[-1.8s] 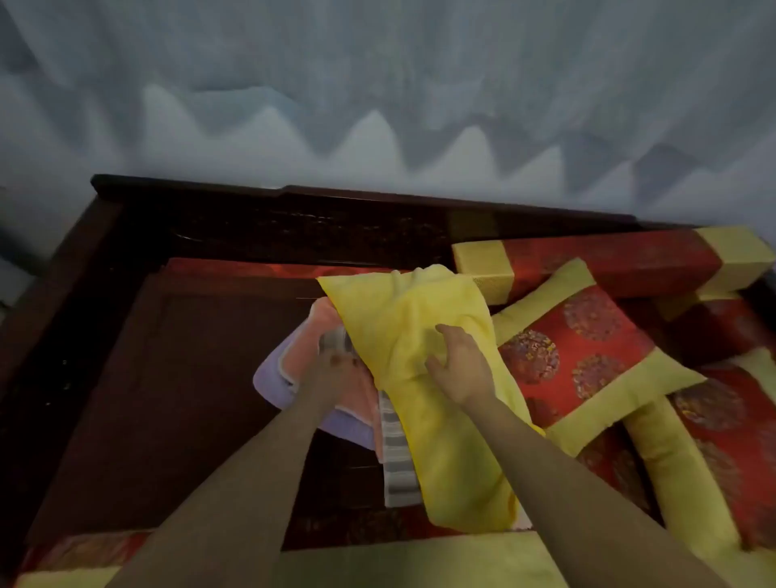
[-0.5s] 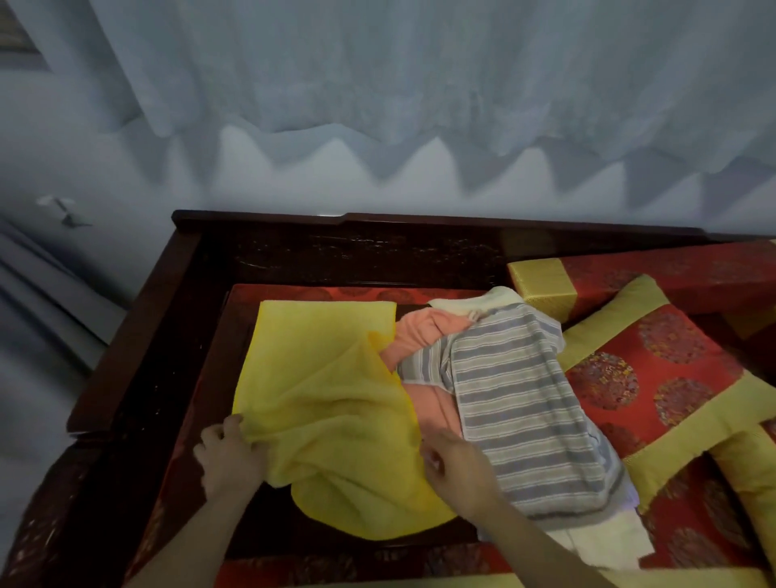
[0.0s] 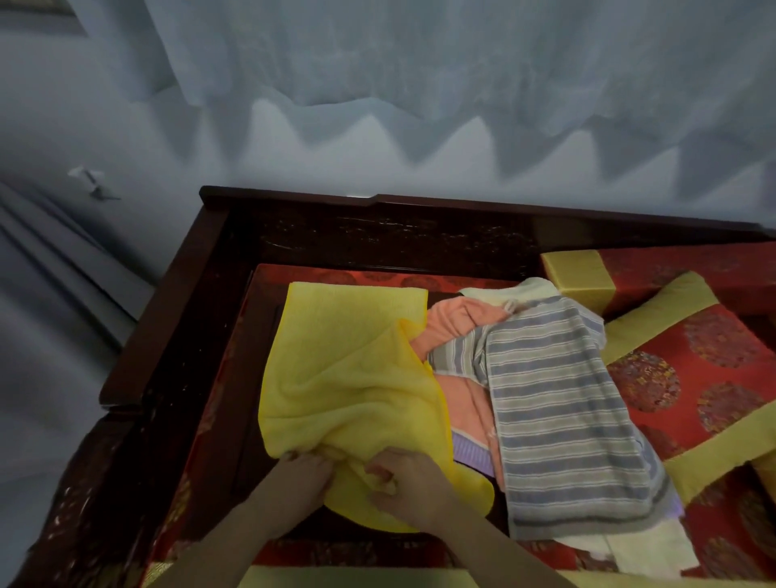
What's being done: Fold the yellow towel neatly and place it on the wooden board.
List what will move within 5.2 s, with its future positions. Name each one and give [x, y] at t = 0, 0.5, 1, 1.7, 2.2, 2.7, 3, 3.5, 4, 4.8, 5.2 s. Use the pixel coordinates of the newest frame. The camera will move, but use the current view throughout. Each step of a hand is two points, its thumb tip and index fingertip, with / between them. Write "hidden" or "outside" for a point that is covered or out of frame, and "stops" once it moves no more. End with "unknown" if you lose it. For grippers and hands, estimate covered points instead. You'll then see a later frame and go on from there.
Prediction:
yellow towel: [358, 400] [358, 394] [369, 394] [341, 412] [342, 417] [353, 438] [355, 438] [354, 448] [351, 433] [346, 388] [342, 388]
left hand: [329, 514]/[323, 502] [340, 462]/[340, 463] [361, 439]/[368, 422] [243, 405]/[230, 389] [290, 370]/[282, 358] [344, 387]/[352, 374] [340, 390]/[336, 393] [359, 401]/[334, 396] [341, 392]/[321, 390] [273, 446]/[259, 447] [273, 448]/[257, 450]
right hand: [370, 494]/[367, 469] [371, 519]/[373, 503] [422, 421]/[422, 409] [378, 391]/[371, 382] [355, 382]/[347, 372] [347, 371]/[350, 363] [356, 373]/[352, 370] [347, 375]/[346, 371] [337, 374]/[339, 369] [336, 322]/[323, 312] [328, 327]/[327, 322]

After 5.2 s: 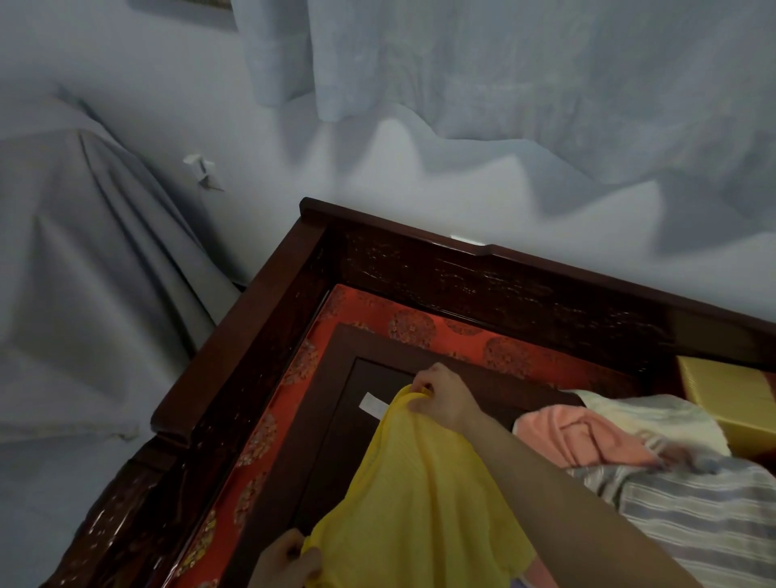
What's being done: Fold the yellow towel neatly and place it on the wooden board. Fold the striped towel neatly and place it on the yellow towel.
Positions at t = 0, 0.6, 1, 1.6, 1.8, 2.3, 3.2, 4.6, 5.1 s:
yellow towel: [418, 503] [461, 254] [479, 390] outside [412, 555] [405, 533] [404, 512] [390, 404] [390, 404]
gray and white striped towel: [691, 521] [691, 521] [691, 521] [691, 521] [691, 521] [691, 521] [691, 521] outside outside
left hand: [321, 561]/[303, 566] [287, 198]/[305, 196] [303, 408]/[311, 404] outside [302, 506]/[307, 511] [323, 499]/[330, 489] [327, 476]/[328, 456] [604, 558]/[596, 567] [682, 577]/[645, 547]
right hand: [410, 406]/[410, 397] [654, 214]/[673, 206] [676, 439]/[689, 422] outside [532, 521]/[529, 516] [476, 454]/[472, 444] [487, 447]/[493, 442] [680, 545]/[667, 503] outside

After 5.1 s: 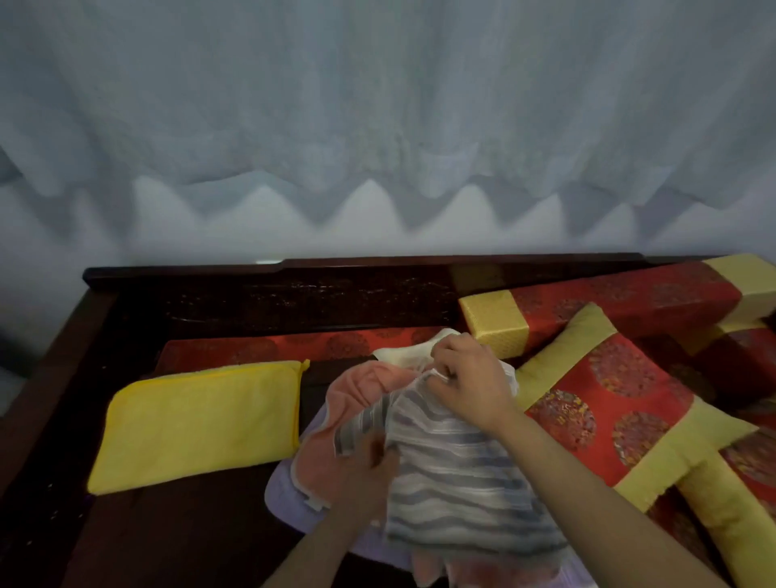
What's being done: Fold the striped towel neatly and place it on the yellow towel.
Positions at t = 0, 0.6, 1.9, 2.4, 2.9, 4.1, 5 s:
gray and white striped towel: [458, 473] [341, 396] [311, 527] [321, 520] [326, 567] [285, 545] [226, 514]
left hand: [400, 443]/[393, 437] [268, 287]/[256, 292] [128, 579]/[90, 583] [144, 578]/outside [238, 518]/[241, 501] outside [9, 482]/[34, 483]
right hand: [429, 379]/[448, 383] [423, 436]/[430, 419] [425, 455]/[437, 437] [430, 438]/[447, 428] [285, 520]/[272, 508] [292, 430]/[289, 431] [305, 406]/[313, 398]

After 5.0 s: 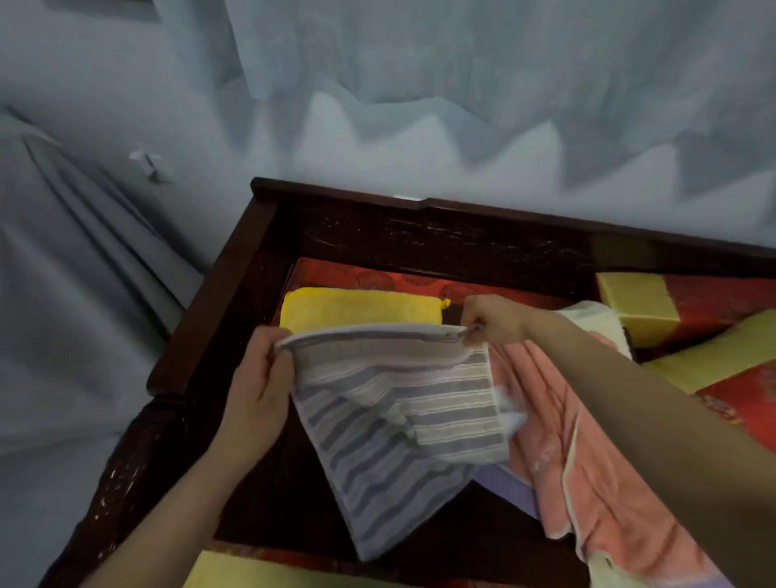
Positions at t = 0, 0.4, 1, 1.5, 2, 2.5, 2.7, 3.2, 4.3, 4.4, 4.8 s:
gray and white striped towel: [394, 418] [423, 271] [479, 313] [487, 314] [489, 326] [543, 275] [587, 366] [465, 436] [393, 340] [373, 328] [354, 337]
left hand: [287, 344]/[298, 350] [263, 159]/[276, 169] [334, 241]/[341, 231] [345, 228]/[350, 218] [372, 211]/[380, 209] [359, 156]/[380, 142] [354, 296]/[363, 289] [350, 385]/[354, 381] [313, 308]/[311, 308] [297, 303]/[294, 307] [287, 323]/[271, 321]
right hand: [466, 344]/[474, 339] [564, 225]/[558, 231] [607, 312]/[597, 290] [581, 308]/[594, 323] [580, 353]/[585, 347] [667, 287]/[707, 261] [717, 375]/[727, 347] [566, 413]/[566, 416] [498, 321]/[500, 323] [464, 304]/[467, 305] [425, 331]/[447, 308]

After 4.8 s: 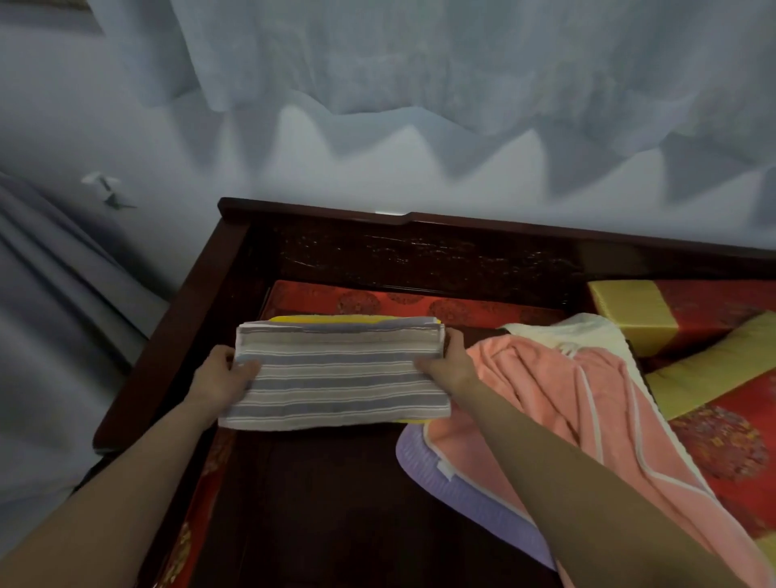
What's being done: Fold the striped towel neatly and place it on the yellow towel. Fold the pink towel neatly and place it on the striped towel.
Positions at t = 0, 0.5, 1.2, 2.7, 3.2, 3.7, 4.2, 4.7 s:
gray and white striped towel: [336, 376] [361, 388] stops
pink towel: [582, 436] [582, 436] [653, 496] outside hidden hidden [533, 504] [477, 409]
left hand: [259, 362]/[241, 361] [471, 446]/[460, 445] [534, 397]/[520, 391] [540, 197]/[567, 164] unknown
right hand: [416, 361]/[439, 333] [595, 421]/[608, 407] [605, 425]/[610, 399] outside unknown

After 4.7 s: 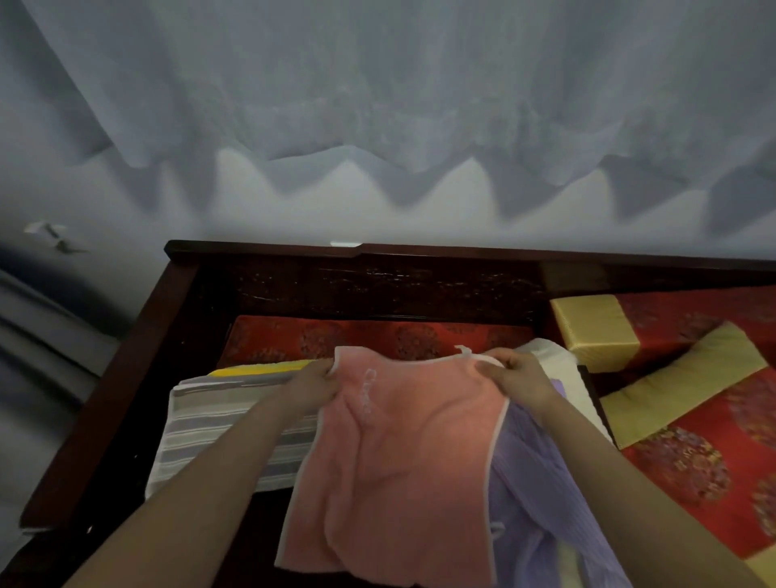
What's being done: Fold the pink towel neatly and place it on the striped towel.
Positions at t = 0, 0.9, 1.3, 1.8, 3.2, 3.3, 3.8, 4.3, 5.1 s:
pink towel: [403, 473] [395, 469] [401, 461] [403, 531] [387, 534] [388, 535] [398, 536] [460, 510] outside
left hand: [341, 381]/[355, 374] [370, 399]/[347, 393] [368, 377]/[358, 384] [305, 538]/[302, 544] [283, 496]/[295, 492] [288, 509]/[299, 494] [271, 460]/[283, 464] [218, 314]/[222, 337] outside
right hand: [477, 365]/[472, 365] [425, 372]/[434, 377] [485, 396]/[482, 397] [516, 531]/[523, 532] [479, 516]/[476, 496] [475, 520]/[469, 495] [518, 492]/[534, 480] [673, 437]/[669, 393] outside

